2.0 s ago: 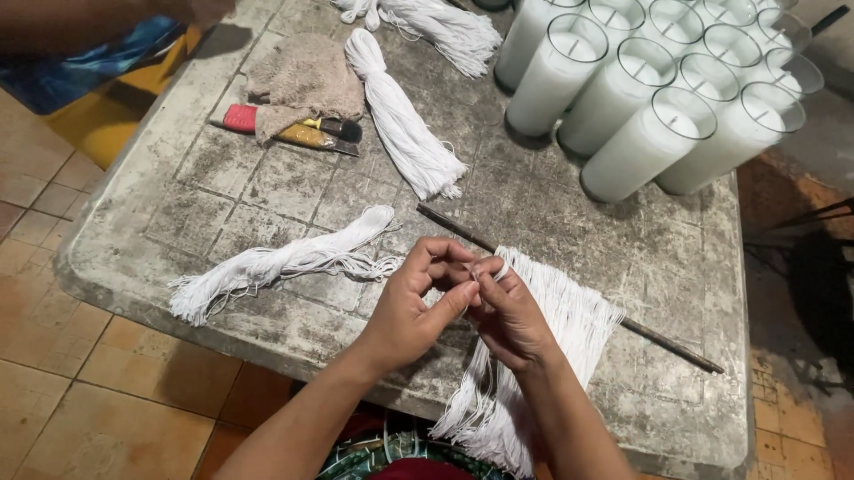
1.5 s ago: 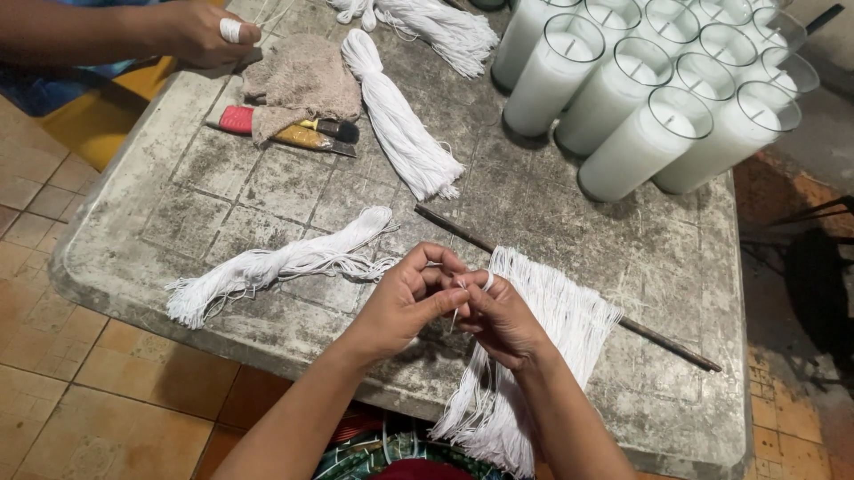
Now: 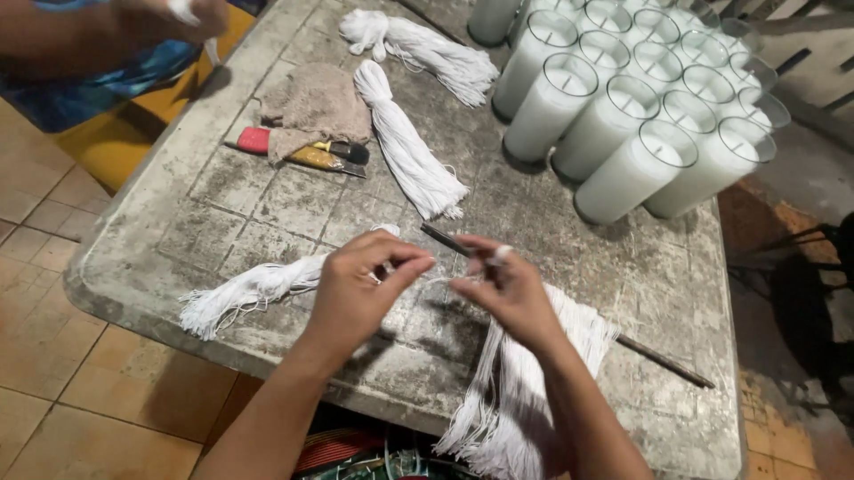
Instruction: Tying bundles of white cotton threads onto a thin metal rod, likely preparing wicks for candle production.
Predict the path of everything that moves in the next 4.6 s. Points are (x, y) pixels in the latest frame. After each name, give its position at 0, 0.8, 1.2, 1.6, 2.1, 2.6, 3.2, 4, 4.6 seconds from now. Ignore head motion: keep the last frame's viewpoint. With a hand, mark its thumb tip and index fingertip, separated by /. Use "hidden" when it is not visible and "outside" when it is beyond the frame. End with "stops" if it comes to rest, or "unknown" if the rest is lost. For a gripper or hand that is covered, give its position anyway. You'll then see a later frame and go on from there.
small bunch of looped white threads: (499, 261) (506, 320) (518, 290) (490, 324) (483, 325) (483, 324) (485, 315) (500, 299) (496, 301)
left hand: (424, 266)/(422, 260) (492, 284)/(496, 276) (521, 311)/(507, 294) (496, 266)/(499, 265) (492, 264)/(492, 266) (490, 272)/(478, 246) (463, 254)/(466, 261) (485, 300)/(480, 311) (493, 266)/(489, 263)
right hand: (451, 290)/(462, 244) (489, 283)/(491, 275) (507, 263)/(508, 263) (503, 274)/(501, 275) (507, 267)/(499, 275) (504, 271)/(494, 281) (503, 269)/(494, 278) (488, 277)/(491, 274) (529, 274)/(510, 262)

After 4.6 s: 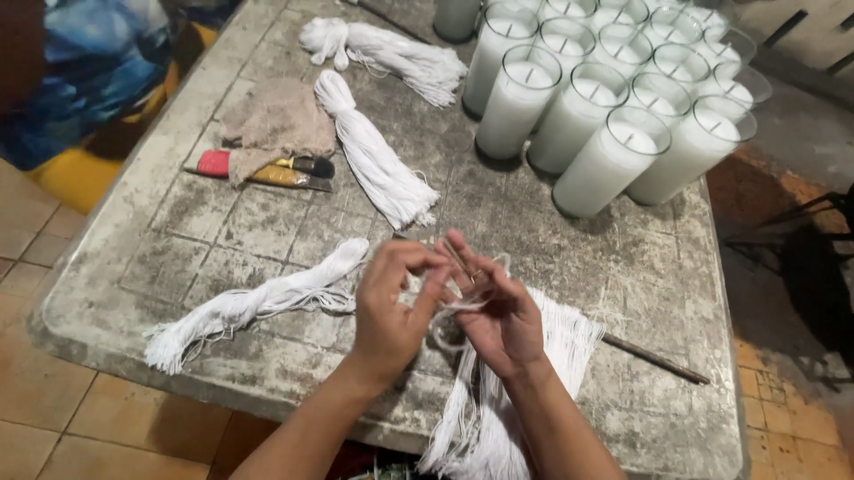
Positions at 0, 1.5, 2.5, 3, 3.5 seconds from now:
small bunch of looped white threads: (460, 304) (465, 286) (384, 355) (370, 375) (348, 406)
left hand: (452, 268)/(450, 264) (475, 286)/(462, 258) (374, 253)/(375, 272) (393, 282)/(390, 291) (396, 282)/(391, 290)
right hand: (495, 273)/(474, 262) (477, 265)/(442, 242) (466, 372)/(474, 341) unknown

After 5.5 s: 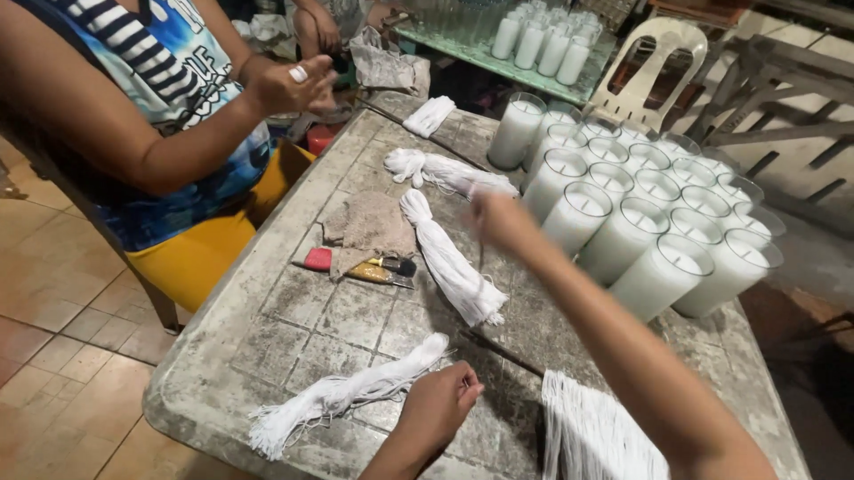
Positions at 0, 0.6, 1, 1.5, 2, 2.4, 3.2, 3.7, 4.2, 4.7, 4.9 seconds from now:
small bunch of looped white threads: (478, 233) (512, 179) (536, 141) (536, 221) (491, 193) (467, 310) (485, 338) (486, 316) (490, 324) (489, 323) (488, 317)
left hand: (480, 389)/(472, 393) (485, 386)/(474, 388) (483, 386)/(473, 390) (482, 390)/(472, 393) (433, 346)/(442, 349) (403, 339)/(414, 331) (420, 344)/(432, 336) (443, 361)/(442, 347) (437, 365)/(437, 359) (434, 356)/(438, 353) (434, 356)/(436, 355)

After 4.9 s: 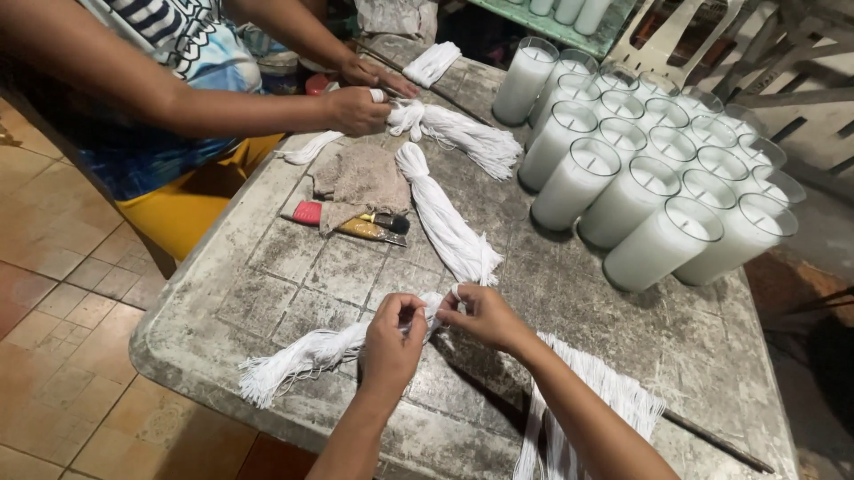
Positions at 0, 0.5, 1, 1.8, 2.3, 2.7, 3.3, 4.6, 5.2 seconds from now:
small bunch of looped white threads: (479, 273) (474, 282) (479, 280) (574, 373) (585, 352) (599, 359) (608, 360) (539, 349) (622, 333)
single white cotton thread: hidden hidden (443, 313) (527, 368) (517, 358) (517, 337) (541, 332) (510, 348) (496, 308)
left hand: (420, 311)/(422, 310) (417, 303)/(423, 301) (447, 343)/(446, 307) (509, 357)/(541, 323) (480, 378)/(492, 401) (432, 370)/(432, 371) (476, 387)/(467, 386) (515, 355)/(519, 319) (383, 328)/(381, 328)
right hand: (440, 325)/(445, 320) (433, 324)/(429, 300) (445, 327)/(446, 324) (536, 387)/(542, 378) (568, 335)/(565, 323) (598, 304)/(605, 300) (607, 318)/(618, 309) (509, 363)/(511, 352) (607, 293)/(612, 290)

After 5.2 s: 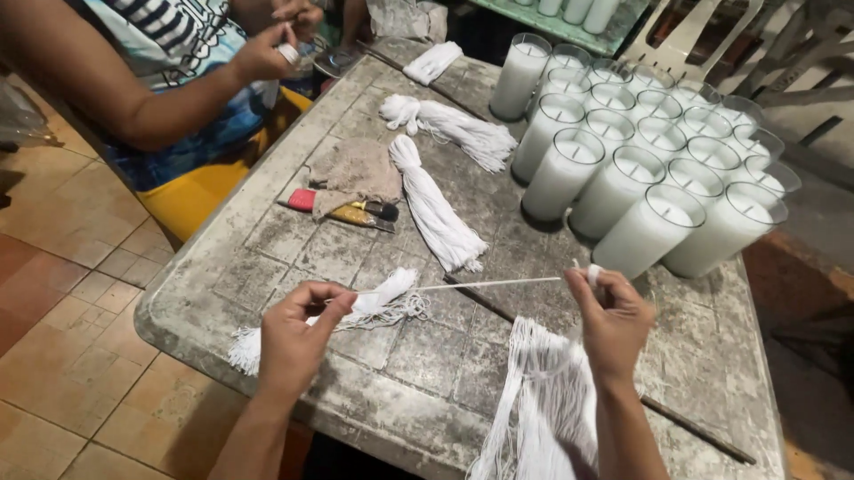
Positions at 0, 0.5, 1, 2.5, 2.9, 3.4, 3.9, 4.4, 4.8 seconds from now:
small bunch of looped white threads: (584, 313) (581, 310) (505, 299) (507, 319) (515, 342) (512, 362) (500, 370) (487, 373) (496, 363)
single white cotton thread: (460, 285) (454, 280) (426, 277) (444, 319) (484, 311) (515, 307) (513, 308) (498, 301) (505, 307)
left hand: (350, 300)/(350, 301) (337, 288)/(344, 288) (409, 270)/(409, 270) (454, 314)/(458, 311) (500, 340)/(497, 336) (509, 307)/(505, 313) (510, 309)/(508, 305) (482, 295)/(485, 302) (502, 306)/(496, 308)
right hand: (571, 274)/(577, 271) (569, 270)/(571, 278) (487, 293)/(472, 277) (484, 325)/(487, 318) (517, 303)/(519, 303) (519, 313)/(524, 315) (519, 299)/(519, 314) (513, 304)/(514, 314) (500, 313)/(499, 308)

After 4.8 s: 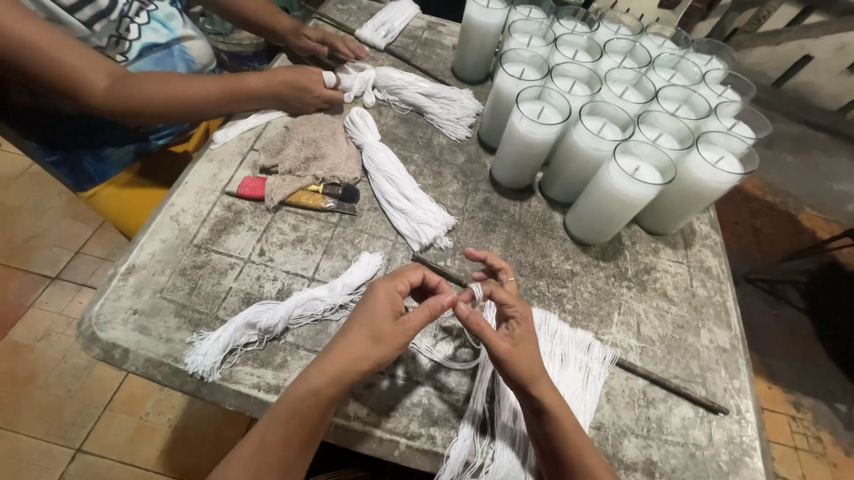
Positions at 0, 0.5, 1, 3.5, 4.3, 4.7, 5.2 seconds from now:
small bunch of looped white threads: (454, 360) (465, 354) (450, 359) hidden (449, 228) (460, 255) (459, 252)
single white cotton thread: (460, 299) (465, 320) (471, 298) hidden hidden hidden hidden
left hand: (455, 299)/(450, 301) (463, 337)/(452, 344) (463, 293)/(463, 292) (364, 278)/(364, 267) (374, 282)/(363, 271) (368, 276)/(359, 267) (374, 282)/(368, 253)
right hand: (456, 306)/(455, 300) (463, 308)/(477, 307) (458, 320)/(451, 311) unknown

